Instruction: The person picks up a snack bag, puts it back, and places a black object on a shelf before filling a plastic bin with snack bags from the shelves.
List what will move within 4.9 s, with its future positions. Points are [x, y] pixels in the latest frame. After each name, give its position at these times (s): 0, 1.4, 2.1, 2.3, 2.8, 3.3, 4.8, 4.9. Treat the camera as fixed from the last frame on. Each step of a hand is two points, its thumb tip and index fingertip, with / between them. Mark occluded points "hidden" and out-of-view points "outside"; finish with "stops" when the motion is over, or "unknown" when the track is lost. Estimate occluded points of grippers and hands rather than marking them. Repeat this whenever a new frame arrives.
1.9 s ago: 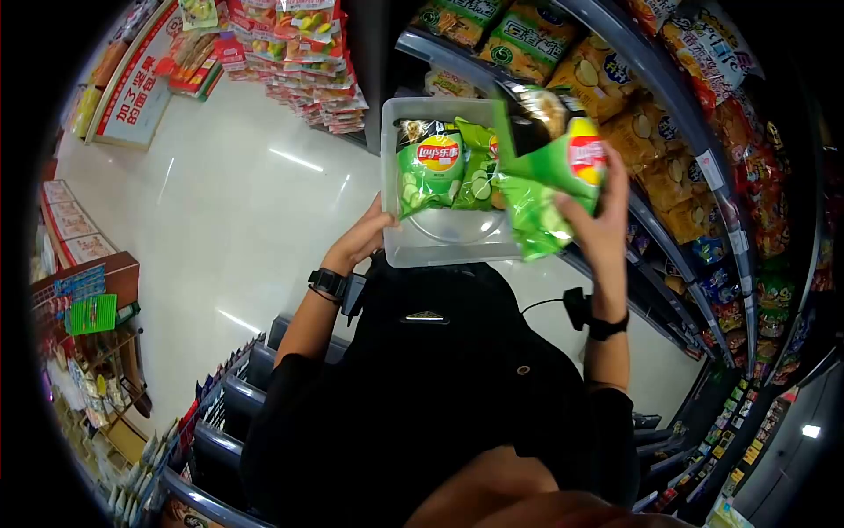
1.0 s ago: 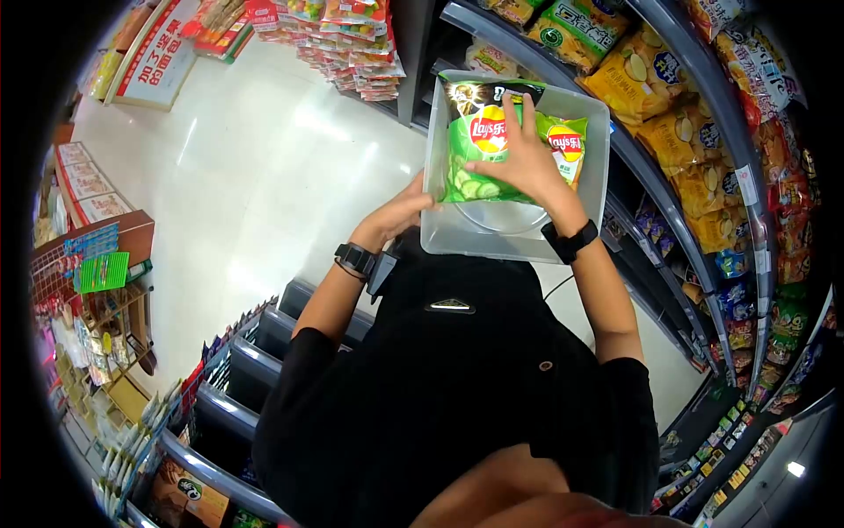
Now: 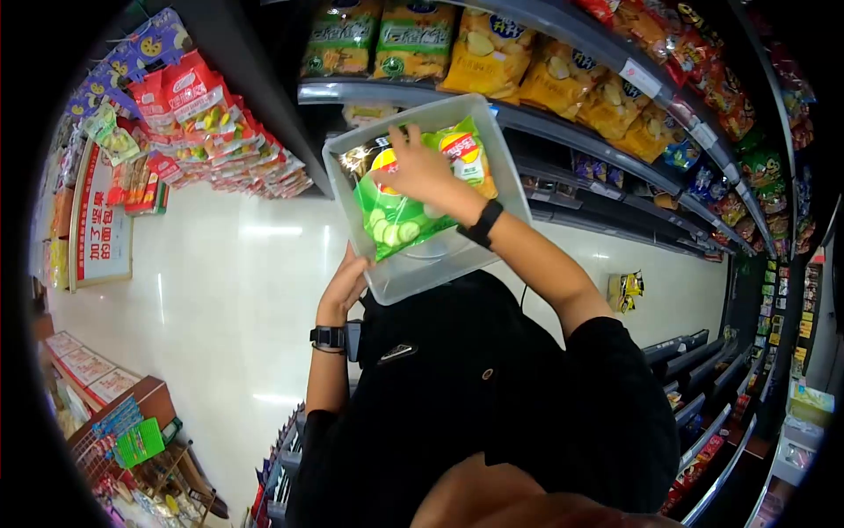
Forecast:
translucent plastic bin: [427, 198] [429, 200] [405, 196] [412, 193] [407, 193] [401, 202] [408, 203] [411, 201]
green and black Lay's bag: [392, 195] [388, 187] [361, 191] [367, 187] [360, 189] [361, 192] stops
lime green Lay's bag: hidden hidden hidden hidden hidden [454, 152] [419, 152] [430, 152]
lime green Lay's bag: [463, 158] [460, 175] [434, 165] [442, 163] [431, 162] [409, 176] hidden hidden
left hand: [371, 264]/[367, 227] [371, 266]/[370, 237] [363, 277]/[357, 245] [364, 274]/[359, 242] [360, 274]/[353, 240] [358, 270]/[345, 238] [364, 260]/[355, 239] [362, 263]/[354, 238]

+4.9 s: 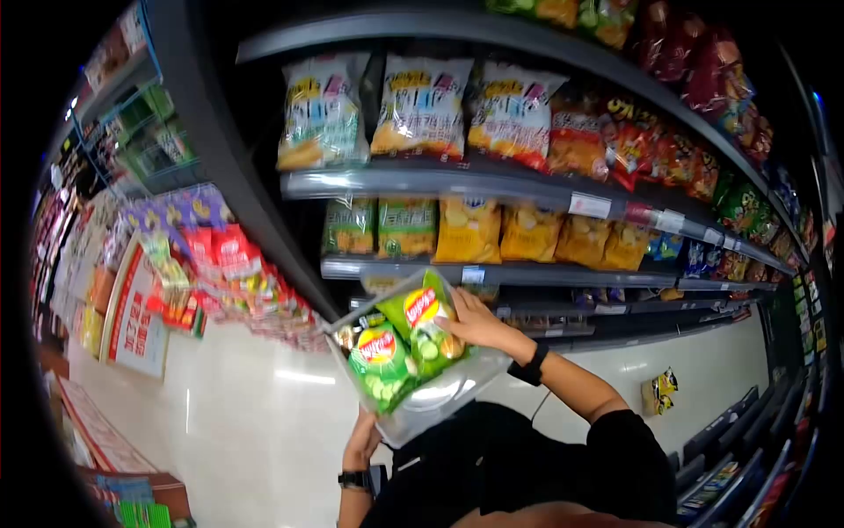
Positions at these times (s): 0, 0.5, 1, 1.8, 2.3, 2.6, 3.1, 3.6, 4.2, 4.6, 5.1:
translucent plastic bin: [419, 359] [407, 359] [388, 363] [395, 362] [385, 363] [391, 359] [401, 358] [399, 363] [394, 363] [391, 367] [405, 366]
green and black Lay's bag: [377, 358] [367, 364] [352, 371] [359, 364] [355, 363] [355, 347] [366, 353] [366, 361] [360, 360] [358, 366] [372, 364]
lime green Lay's bag: [423, 321] [415, 323] [389, 327] [401, 328] [393, 332] [404, 324] [416, 323] [410, 330] [403, 327] [407, 330] [434, 342]
lime green Lay's bag: [534, 9] outside outside outside [517, 196] [405, 378] [408, 404] [400, 421] stops
left hand: [380, 411]/[374, 391] [376, 423]/[366, 395] [368, 427]/[354, 403] [364, 420]/[353, 396] [362, 421]/[350, 400] [363, 417]/[354, 397] [365, 413]/[355, 397] [368, 415]/[357, 398] [365, 419]/[359, 397] [363, 420]/[360, 402] [368, 428]/[362, 400]
right hand: [438, 324]/[454, 288] outside outside outside [508, 234]/[491, 212] [395, 376]/[378, 368] [384, 392]/[376, 391] [412, 421]/[376, 408] [400, 401]/[381, 398] [435, 356]/[433, 329] [482, 383]/[462, 364]

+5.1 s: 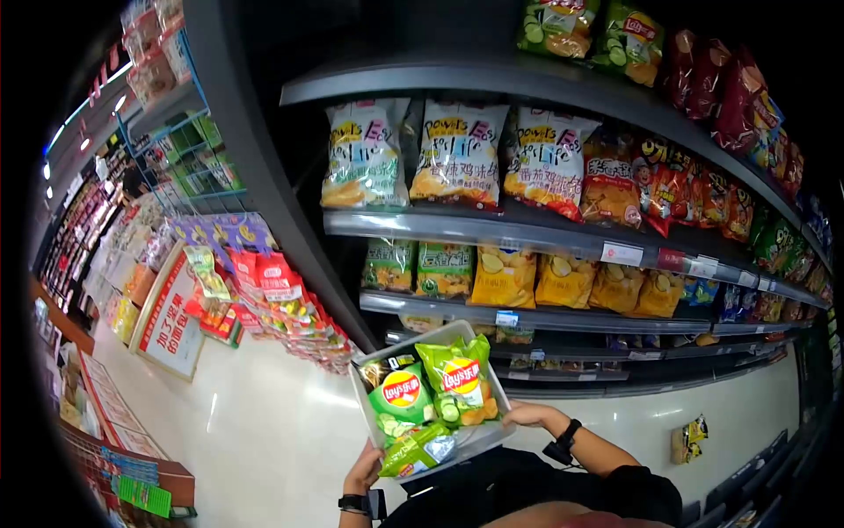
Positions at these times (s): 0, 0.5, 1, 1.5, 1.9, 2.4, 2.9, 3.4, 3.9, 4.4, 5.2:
translucent plastic bin: [430, 401] [457, 393] [476, 395] [485, 387] [493, 392] [496, 390] [492, 393] [481, 393] [463, 400] [457, 398] [491, 404]
green and black Lay's bag: [398, 396] [428, 377] [453, 375] [465, 365] [473, 370] [477, 367] [474, 369] [463, 368] [445, 375] [436, 376] [476, 378]
lime green Lay's bag: [460, 381] [490, 377] [512, 382] [521, 378] [528, 382] [531, 382] [528, 385] [519, 388] [504, 396] [495, 394] [529, 403]
lime green Lay's bag: [418, 450] [431, 433] [448, 430] [456, 419] [461, 424] [463, 420] [459, 421] [449, 421] [430, 428] [425, 430] [454, 429]
left hand: [386, 455]/[385, 428] [434, 467]/[438, 464] [440, 476]/[448, 475] [448, 472]/[443, 476] [448, 469]/[442, 473] [448, 467]/[443, 470] [445, 465]/[443, 465] [439, 465]/[435, 474] [424, 451]/[421, 457] [427, 460]/[423, 468] [442, 460]/[437, 467]
right hand: [502, 425]/[486, 405] [523, 430]/[508, 414] [534, 438]/[520, 421] [540, 435]/[525, 415] [543, 434]/[534, 416] [543, 438]/[533, 418] [540, 442]/[532, 426] [529, 447]/[520, 429] [510, 456]/[504, 440] [507, 456]/[500, 433] [530, 465]/[523, 442]

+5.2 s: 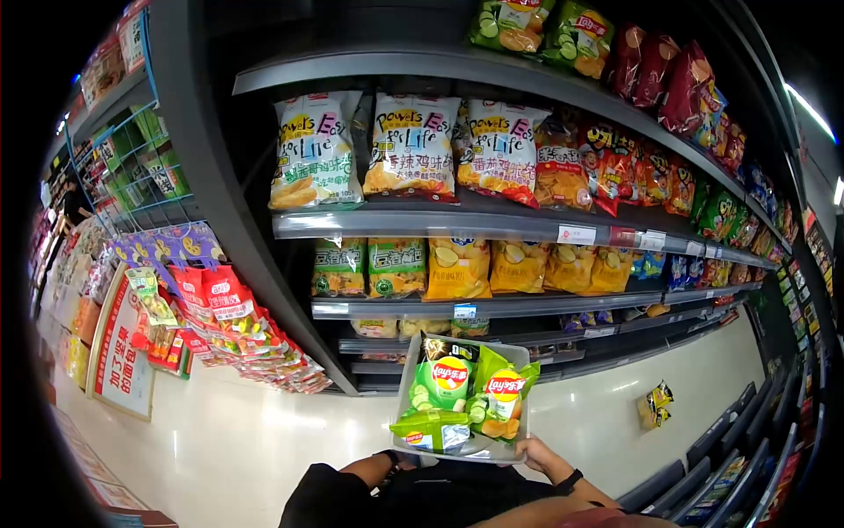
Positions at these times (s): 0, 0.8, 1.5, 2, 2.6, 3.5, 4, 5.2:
translucent plastic bin: [463, 399] [464, 399] [416, 395] [386, 408] [368, 394] [369, 381] [370, 399] [369, 415]
green and black Lay's bag: [443, 375] [444, 375] [379, 383] [351, 399] [323, 403] [325, 393] [324, 407] [325, 414]
lime green Lay's bag: [501, 392] [504, 393] [448, 375] [420, 385] [380, 362] [378, 345] [384, 365] [368, 362]
lime green Lay's bag: [431, 430] [433, 431] [396, 446] [377, 460] [379, 451] [387, 437] [379, 461] [377, 464]
lime green Lay's bag: [578, 38] [578, 38] [578, 38] [578, 38] [578, 36] [572, 30] [661, 76] [412, 415]
left hand: [423, 464]/[419, 472] [414, 440]/[417, 448] [358, 428]/[367, 422] [336, 453]/[334, 427] [339, 462]/[340, 444] [343, 451]/[354, 436] [333, 463]/[339, 449] [343, 477]/[340, 458]
right hand: [516, 452]/[503, 431] [518, 452]/[504, 432] [491, 429]/[475, 408] [522, 225]/[488, 201] [581, 47]/[568, 35] [592, 31]/[570, 15] [702, 107]/[716, 86] [428, 408]/[425, 348]

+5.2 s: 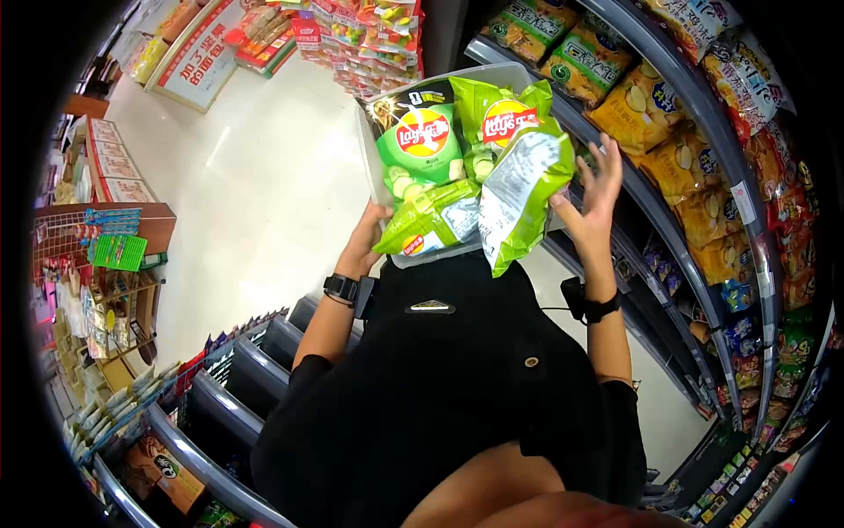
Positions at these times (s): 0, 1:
lime green Lay's bag: [522, 194] [547, 163]
right hand: [554, 198]/[597, 145] [537, 189]/[568, 162]

